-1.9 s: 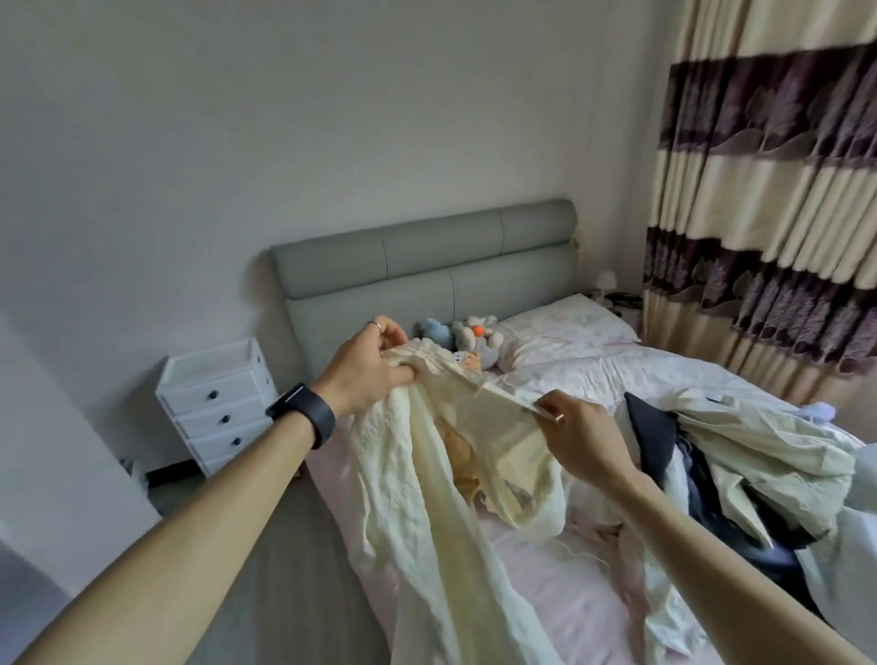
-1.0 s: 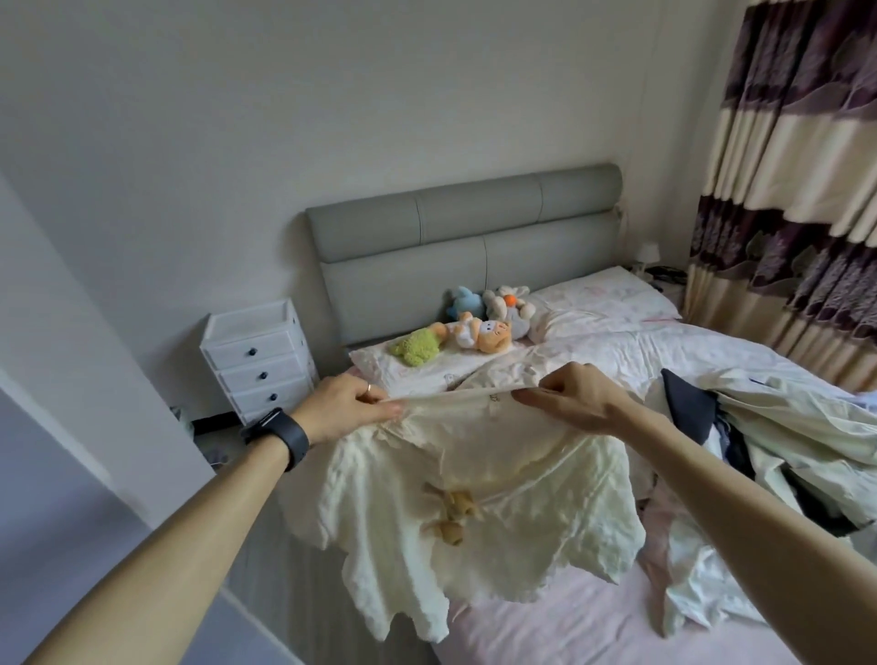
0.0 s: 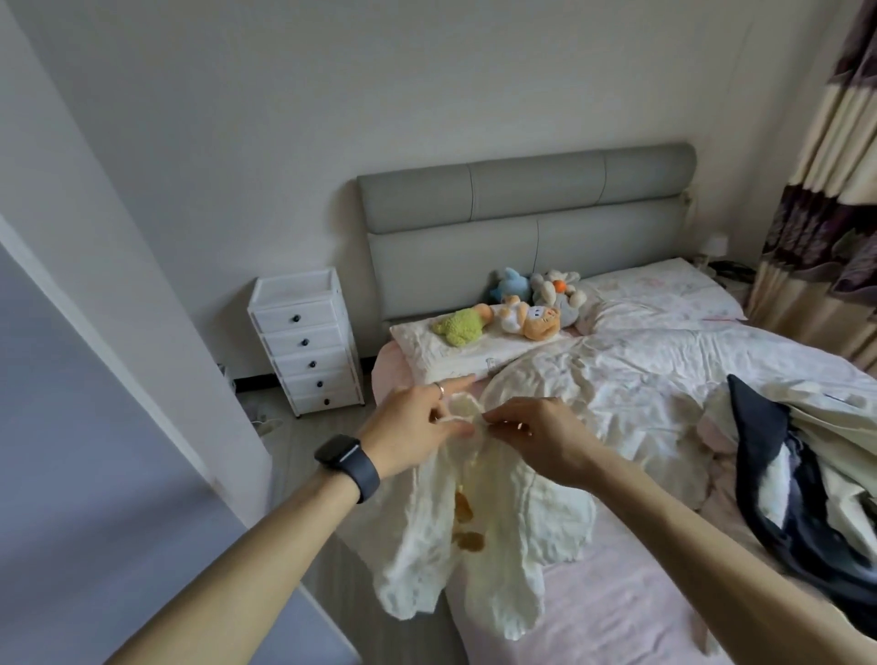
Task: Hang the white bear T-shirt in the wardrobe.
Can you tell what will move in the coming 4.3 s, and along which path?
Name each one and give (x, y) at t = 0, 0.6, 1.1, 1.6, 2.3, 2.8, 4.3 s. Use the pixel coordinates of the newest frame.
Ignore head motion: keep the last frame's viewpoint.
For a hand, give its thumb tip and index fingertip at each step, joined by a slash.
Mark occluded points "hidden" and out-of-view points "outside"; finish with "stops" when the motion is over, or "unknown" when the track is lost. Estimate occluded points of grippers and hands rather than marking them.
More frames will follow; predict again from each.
white bear T-shirt: (473, 521) (458, 516) (478, 511) (461, 529) outside outside hidden
white wire hanger: hidden (591, 492) (591, 492) (538, 482) outside outside hidden
left hand: (474, 426)/(478, 379) (446, 445)/(439, 447) (457, 476)/(454, 471) (427, 500)/(426, 495) outside unknown
right hand: (493, 426)/(483, 417) (516, 485)/(519, 479) (567, 497)/(595, 476) (537, 488)/(545, 500) outside outside unknown

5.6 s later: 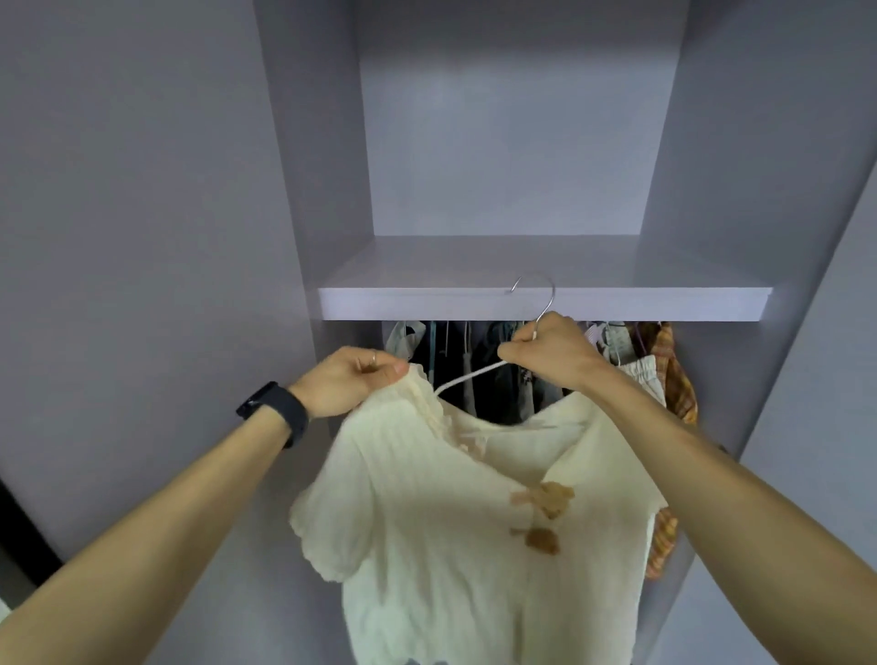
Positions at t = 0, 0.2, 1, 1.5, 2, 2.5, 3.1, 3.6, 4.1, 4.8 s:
white bear T-shirt: (486, 535) (486, 534) (460, 526) (457, 527) (456, 515) (491, 539) (475, 551) (521, 580) (470, 571) (395, 525)
white wire hanger: (514, 363) (492, 378) (454, 383) (454, 393) (452, 395) (466, 393) (459, 404) (471, 442) (421, 410) (380, 392)
left hand: (407, 362)/(416, 373) (453, 374)/(461, 379) (460, 379)/(440, 393) (457, 384)/(452, 397) (451, 389)/(447, 403) (470, 384)/(466, 400) (462, 394)/(459, 409) (474, 437)/(466, 451) (358, 445)/(354, 411) (322, 428)/(323, 384)
right hand: (505, 353)/(540, 363) (488, 369)/(516, 383) (542, 390)/(558, 425) (573, 388)/(574, 388) (602, 401)/(599, 409) (545, 428)/(554, 423) (610, 469)/(598, 456) (559, 495)/(562, 508) (469, 449)/(470, 462) (405, 437)/(406, 431)

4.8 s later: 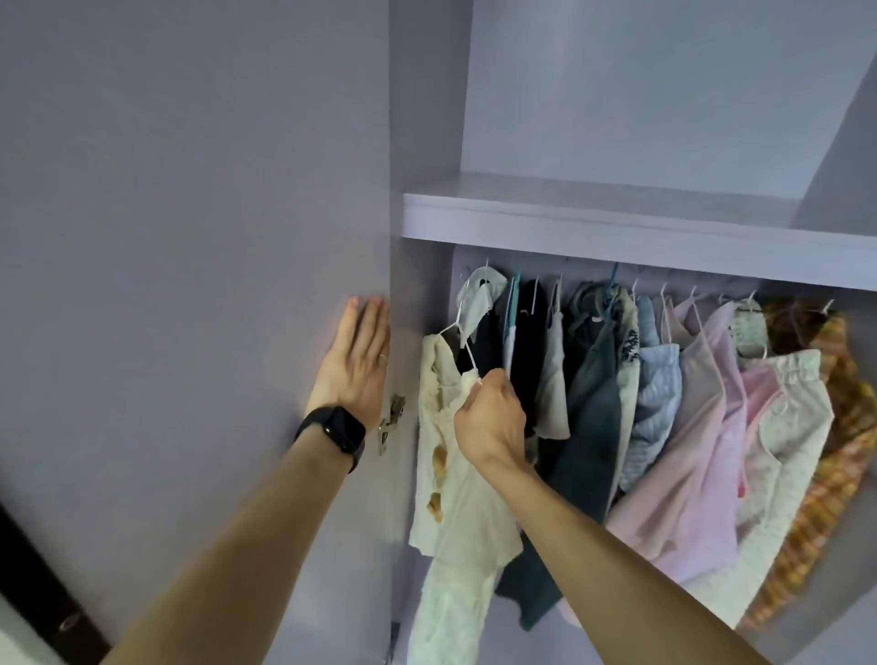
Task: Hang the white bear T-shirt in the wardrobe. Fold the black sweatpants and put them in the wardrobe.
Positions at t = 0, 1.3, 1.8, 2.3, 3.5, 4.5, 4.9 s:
white bear T-shirt: (459, 500) (427, 423) (414, 442) (414, 402) hidden hidden hidden
white wire hanger: (460, 333) (454, 281) (433, 286) (433, 286) hidden hidden hidden
left hand: (384, 365)/(393, 311) (388, 375)/(402, 324) (385, 375)/(397, 324) (382, 451)/(383, 391) outside unknown
right hand: (483, 395)/(483, 389) (440, 321)/(457, 309) (396, 389)/(416, 348) (431, 449)/(421, 421) unknown

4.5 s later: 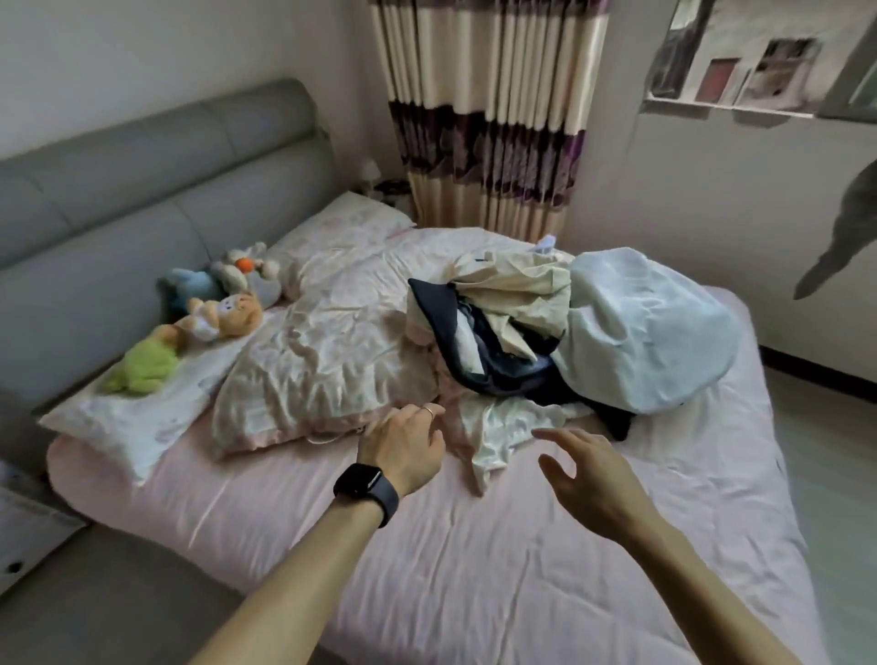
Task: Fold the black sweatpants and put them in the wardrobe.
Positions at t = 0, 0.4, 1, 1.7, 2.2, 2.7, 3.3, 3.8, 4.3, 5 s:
black sweatpants: (466, 357) (466, 357) (466, 357) (508, 312) (571, 239) (647, 284) (663, 335) (673, 403) (637, 465) (611, 471)
left hand: (436, 427)/(440, 403) (411, 329)/(415, 316) (388, 335)/(389, 321) (402, 290)/(400, 275) (527, 263)/(520, 231) (666, 277)/(629, 239) (778, 177)/(759, 189) (768, 258)/(734, 260) (656, 411)/(627, 421) (629, 317)/(603, 323)
right hand: (542, 459)/(532, 432) (499, 331)/(494, 312) (430, 308)/(452, 290) (486, 234)/(482, 239) (606, 99)/(595, 100) (790, 77)/(783, 70) (759, 298)/(764, 298) (781, 271)/(775, 293) (730, 326)/(729, 346) (677, 408)/(683, 405)

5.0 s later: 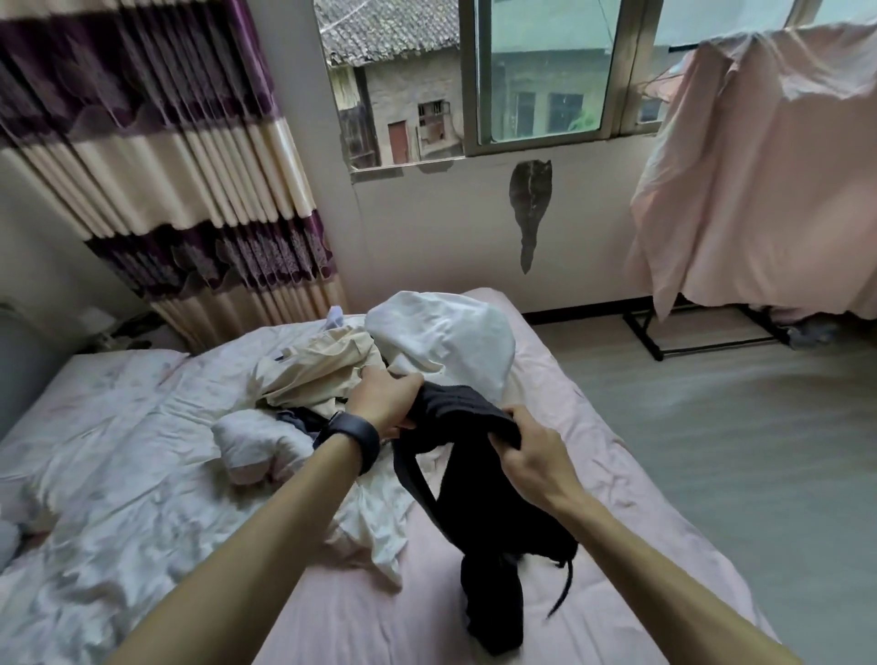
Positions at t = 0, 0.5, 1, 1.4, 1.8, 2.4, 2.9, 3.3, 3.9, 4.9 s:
black sweatpants: (486, 494) (478, 485) (483, 449) (501, 335) (499, 222) (465, 285) (463, 266) (446, 277) (409, 278) (514, 94)
left hand: (422, 376)/(406, 389) (408, 401)/(414, 372) (385, 430)/(375, 384) (319, 199)/(298, 191) outside (278, 49)/(249, 30) outside outside outside outside
right hand: (493, 429)/(496, 423) (472, 390)/(468, 371) (563, 343)/(551, 327) (614, 155)/(632, 128) outside outside outside outside (453, 9)/outside outside

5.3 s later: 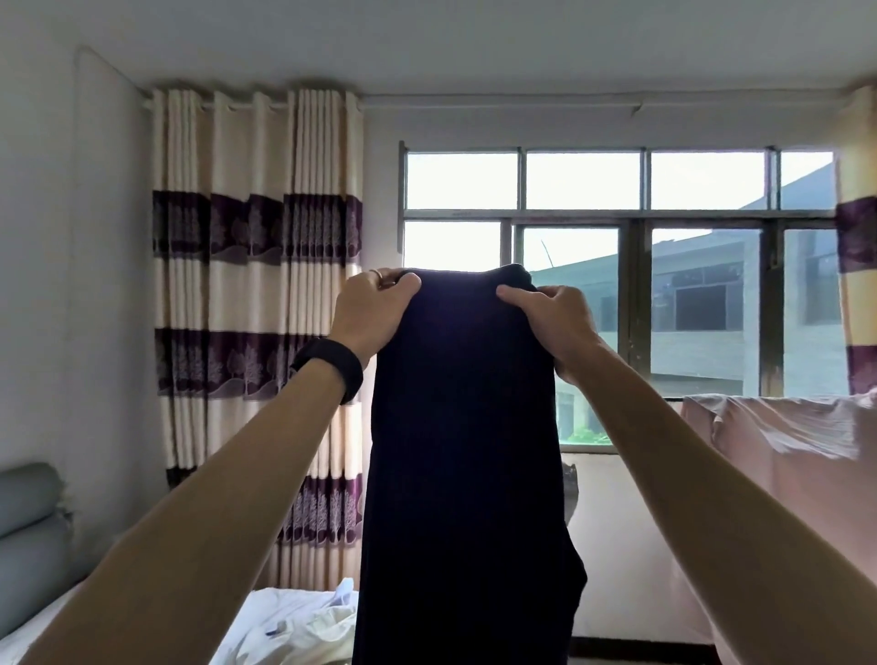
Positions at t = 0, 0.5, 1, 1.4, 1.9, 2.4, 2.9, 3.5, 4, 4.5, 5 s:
black sweatpants: (469, 473) (424, 640) outside outside outside outside outside outside outside outside outside
left hand: (415, 276)/(418, 277) (400, 515)/(402, 511) outside/(401, 664) outside/(413, 644) outside outside outside outside outside outside outside
right hand: (496, 292)/(502, 307) (449, 517)/(460, 521) outside outside/(453, 645) outside outside outside outside outside outside outside

